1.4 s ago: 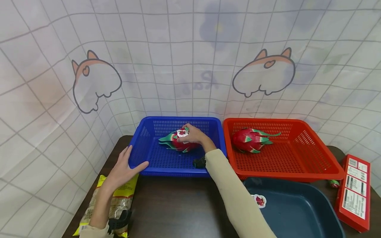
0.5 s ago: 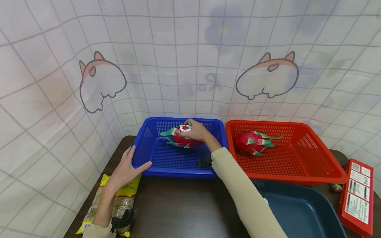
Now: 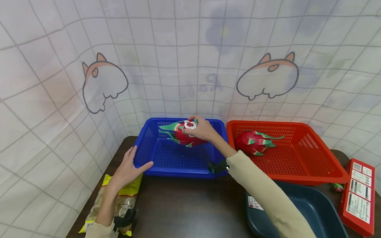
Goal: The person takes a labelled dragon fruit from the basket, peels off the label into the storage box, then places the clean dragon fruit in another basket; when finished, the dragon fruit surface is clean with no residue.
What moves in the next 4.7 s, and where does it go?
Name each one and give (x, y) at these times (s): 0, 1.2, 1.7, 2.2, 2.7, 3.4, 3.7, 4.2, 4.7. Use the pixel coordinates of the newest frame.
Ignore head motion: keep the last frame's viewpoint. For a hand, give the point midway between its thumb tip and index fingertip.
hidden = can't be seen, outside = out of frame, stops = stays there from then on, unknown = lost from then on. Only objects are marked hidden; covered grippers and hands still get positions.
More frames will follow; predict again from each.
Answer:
red dragon fruit with green tips: (188, 134) (203, 201) (202, 210) stops
white and red sticker label: (190, 124) (215, 192) (209, 201) (209, 204) (207, 206) (207, 211) stops
right hand: (185, 126) (203, 186) (200, 198) (200, 199) (200, 201) (207, 202) stops

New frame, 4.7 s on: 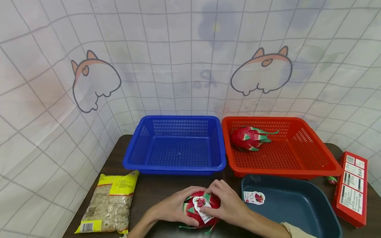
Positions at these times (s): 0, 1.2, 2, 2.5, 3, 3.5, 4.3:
white and red sticker label: (202, 208) (203, 210) (203, 209) (203, 212) (204, 216) (211, 218) (271, 197)
right hand: (201, 200) (200, 196) (200, 198) (203, 204) (203, 208) (208, 203) (264, 188)

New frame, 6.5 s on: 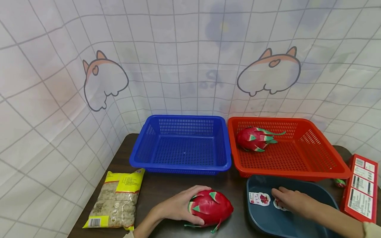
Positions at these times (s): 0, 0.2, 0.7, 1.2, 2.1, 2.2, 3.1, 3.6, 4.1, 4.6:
right hand: (272, 200) (273, 202) (281, 202) (288, 202) (330, 159) (334, 158) (328, 161) stops

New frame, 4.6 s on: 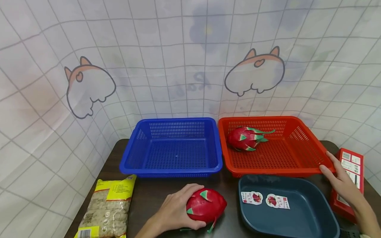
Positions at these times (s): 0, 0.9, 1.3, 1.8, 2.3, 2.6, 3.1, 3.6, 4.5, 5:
red dragon fruit with green tips: (204, 205) (208, 201) (228, 186) (266, 161) (281, 144) (283, 149) (275, 152) (273, 155) (269, 156) (267, 157)
left hand: (205, 201) (210, 196) (227, 182) (263, 158) (277, 143) (278, 147) (272, 151) (268, 155) (265, 154) (263, 145)

